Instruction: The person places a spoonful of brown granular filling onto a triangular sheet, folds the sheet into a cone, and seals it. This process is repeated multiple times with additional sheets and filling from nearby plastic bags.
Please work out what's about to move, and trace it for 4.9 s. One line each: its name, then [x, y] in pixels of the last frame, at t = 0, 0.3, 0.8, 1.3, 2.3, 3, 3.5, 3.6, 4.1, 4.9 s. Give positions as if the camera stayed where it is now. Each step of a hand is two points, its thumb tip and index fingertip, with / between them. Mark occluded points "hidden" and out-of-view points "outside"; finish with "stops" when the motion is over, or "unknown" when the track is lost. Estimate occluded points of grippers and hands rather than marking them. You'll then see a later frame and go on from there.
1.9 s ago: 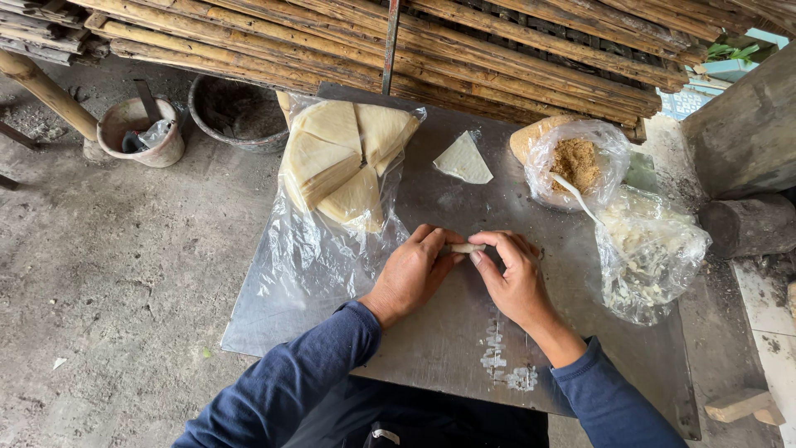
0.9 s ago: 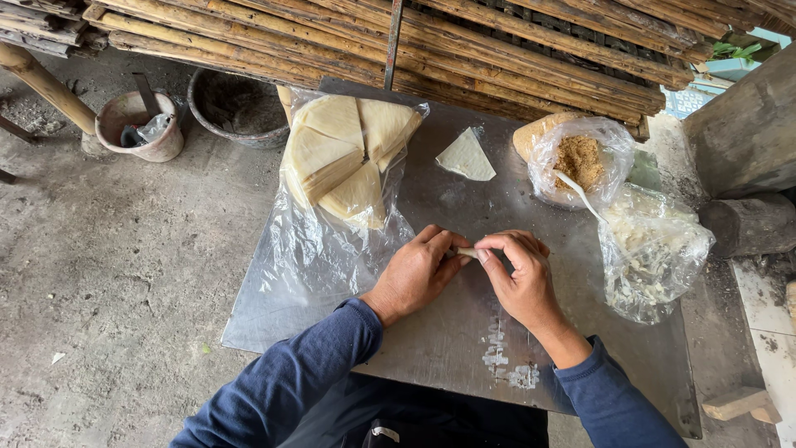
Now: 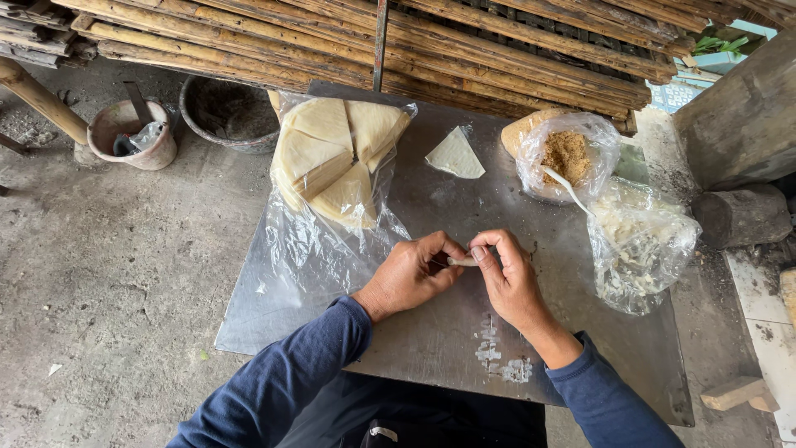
small rolled pastry wrapper: [461, 261] [466, 264] [471, 267] [470, 266] [470, 266] [472, 275] [470, 271] [472, 274] stops
left hand: [459, 272]/[458, 257] [455, 273]/[456, 260] [460, 276]/[458, 264] [458, 276]/[458, 263] [462, 272]/[458, 263] [461, 280]/[462, 269] [460, 272]/[460, 268] [460, 272]/[461, 268] [460, 276]/[461, 269] [465, 284]/[465, 278]
right hand: [476, 246]/[475, 244] [552, 245]/[542, 238] [639, 321]/[614, 296] [645, 311]/[624, 297] [511, 278]/[488, 268] [479, 290]/[492, 261] [481, 290]/[504, 277] [479, 288]/[511, 272] [475, 281]/[500, 262] [480, 283]/[501, 275]

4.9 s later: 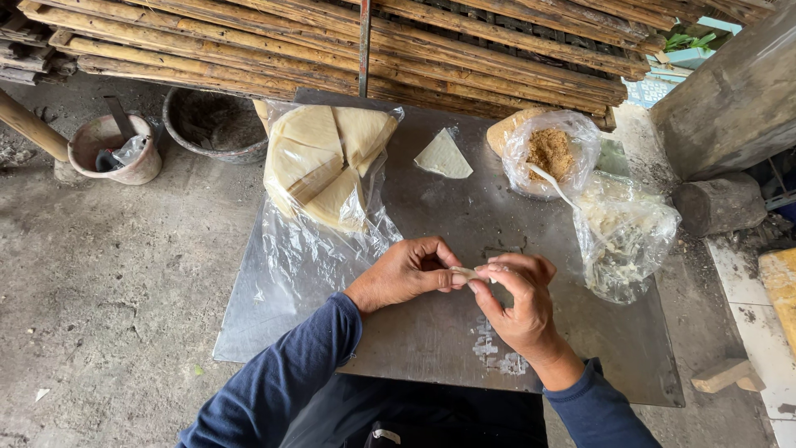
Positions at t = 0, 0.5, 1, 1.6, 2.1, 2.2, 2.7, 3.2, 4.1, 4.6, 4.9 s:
small rolled pastry wrapper: [465, 274] outside hidden hidden hidden hidden hidden hidden hidden hidden hidden
triangular pastry sheet: [444, 157] [444, 157] [444, 157] [444, 157] [444, 157] [435, 155] [461, 135] [463, 210] [452, 292] stops
left hand: [457, 281]/[456, 274] [446, 241]/[450, 250] [447, 249]/[451, 253] [439, 241]/[435, 236] [422, 209]/[417, 201] [423, 208]/[418, 200] [424, 206]/[420, 201] [426, 206]/[420, 200] [421, 317]/[425, 297] [424, 316]/[421, 295] [422, 314]/[419, 291]
right hand: [471, 278]/[491, 268] outside/[463, 421] [468, 333]/[464, 322] outside [442, 182]/[440, 149] [437, 176]/[431, 146] [471, 121]/[486, 96] [480, 222]/[481, 196] [484, 283]/[460, 250] [491, 279]/[464, 251] [495, 296]/[462, 266]

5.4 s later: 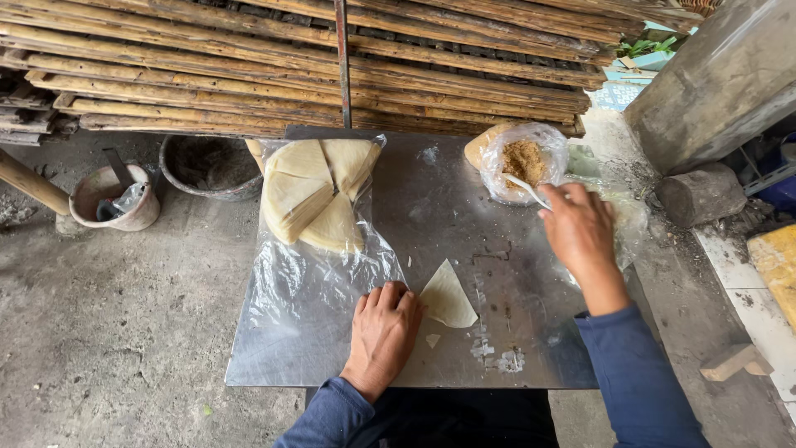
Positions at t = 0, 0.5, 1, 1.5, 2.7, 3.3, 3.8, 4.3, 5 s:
white plastic spoon: [526, 188] [534, 177] [538, 183] [537, 184] [462, 308] [469, 304] [548, 171] [540, 177] [483, 283]
right hand: [543, 215]/[544, 188] [545, 188]/[545, 177] [561, 189]/[552, 188] [557, 186]/[551, 184] [497, 331]/[485, 316] [501, 325]/[497, 316] [564, 178]/[562, 176] [564, 178]/[561, 174] [517, 284]/[510, 280]

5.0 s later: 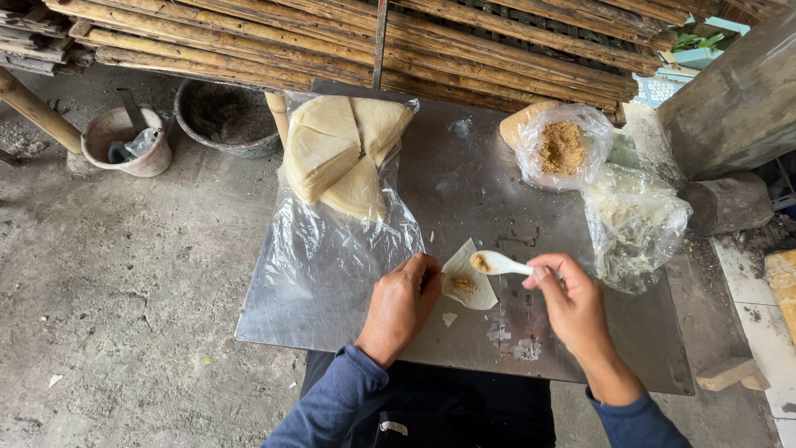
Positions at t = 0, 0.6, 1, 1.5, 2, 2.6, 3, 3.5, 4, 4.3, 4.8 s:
white plastic spoon: [502, 265] [480, 284] [569, 196] [573, 161] stops
left hand: [439, 275]/[433, 272] [438, 274]/[433, 271] [438, 275]/[433, 265] [440, 279]/[440, 263] [451, 277]/[453, 262] [455, 291]/[458, 273] [454, 293]/[457, 275] [453, 293]/[457, 274] [455, 299]/[464, 287] stops
right hand: [538, 270]/[530, 265] [511, 307]/[504, 297] [599, 219]/[593, 217] [527, 238]/[528, 219] [491, 307]/[488, 299] [478, 297]/[484, 281] [479, 302]/[481, 284] [470, 303]/[474, 286] [467, 312]/[468, 296] [469, 309]/[469, 292] [473, 298]/[473, 288]

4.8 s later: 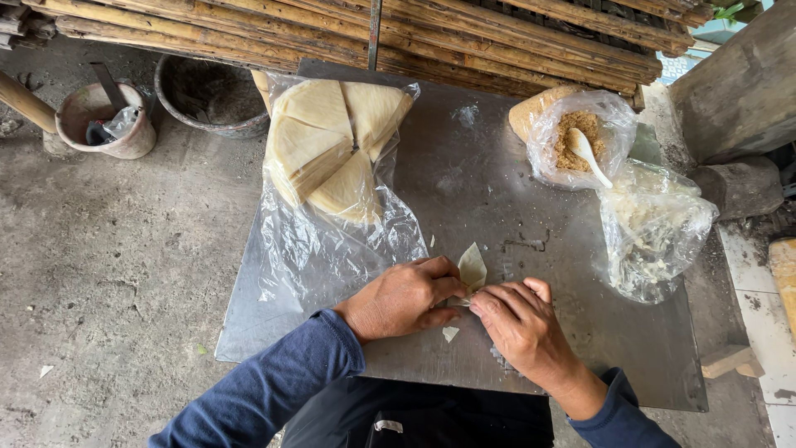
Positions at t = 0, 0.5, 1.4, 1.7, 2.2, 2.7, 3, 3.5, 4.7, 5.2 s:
triangular pastry sheet: [471, 276] [471, 275] [474, 271] [472, 271] [471, 269] [468, 265] [468, 265] [470, 265] [472, 240] [476, 227]
left hand: [455, 317]/[464, 293] [457, 305]/[462, 290] [462, 280]/[460, 266] [460, 299]/[462, 282] [458, 283]/[452, 273] [459, 275]/[452, 267] [458, 276]/[454, 268] [461, 268]/[456, 260] [450, 250]/[458, 220] [448, 241]/[459, 214]
right hand: [473, 307]/[474, 297] [479, 298]/[479, 286] [479, 291]/[475, 285] [473, 297]/[475, 289] [467, 301]/[475, 290] [467, 295]/[469, 276] [469, 284]/[470, 273] [472, 277]/[474, 269] [466, 263]/[483, 215] [486, 250]/[484, 221]

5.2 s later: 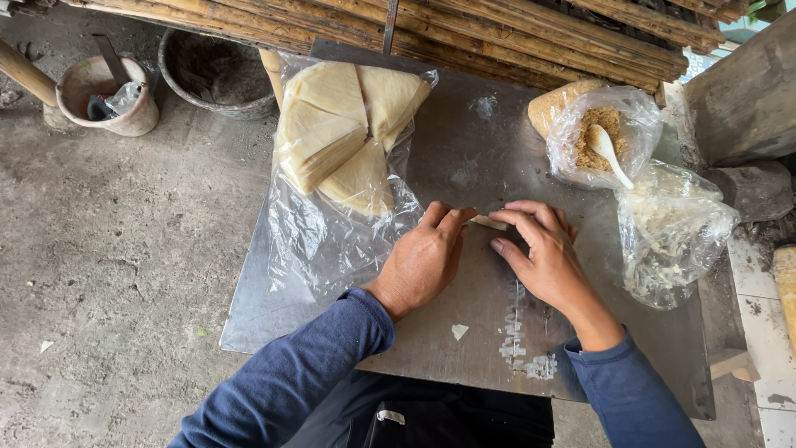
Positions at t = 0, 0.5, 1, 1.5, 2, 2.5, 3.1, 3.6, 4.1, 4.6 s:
triangular pastry sheet: [488, 223] [491, 222] [454, 442] hidden hidden hidden hidden hidden hidden hidden
left hand: [459, 235]/[472, 208] [463, 241]/[484, 218] [447, 351]/[466, 340] [329, 323]/[327, 311] [314, 281]/[319, 241] [328, 204]/[322, 208] [351, 198]/[352, 184] [351, 187]/[354, 181] [350, 191]/[351, 183] [335, 194]/[348, 185]
right hand: [495, 246]/[496, 217] [499, 220]/[496, 209] [468, 442]/[463, 429] [472, 321]/[473, 309] [479, 318]/[482, 305] [479, 318]/[482, 304] [474, 320]/[480, 305] stops

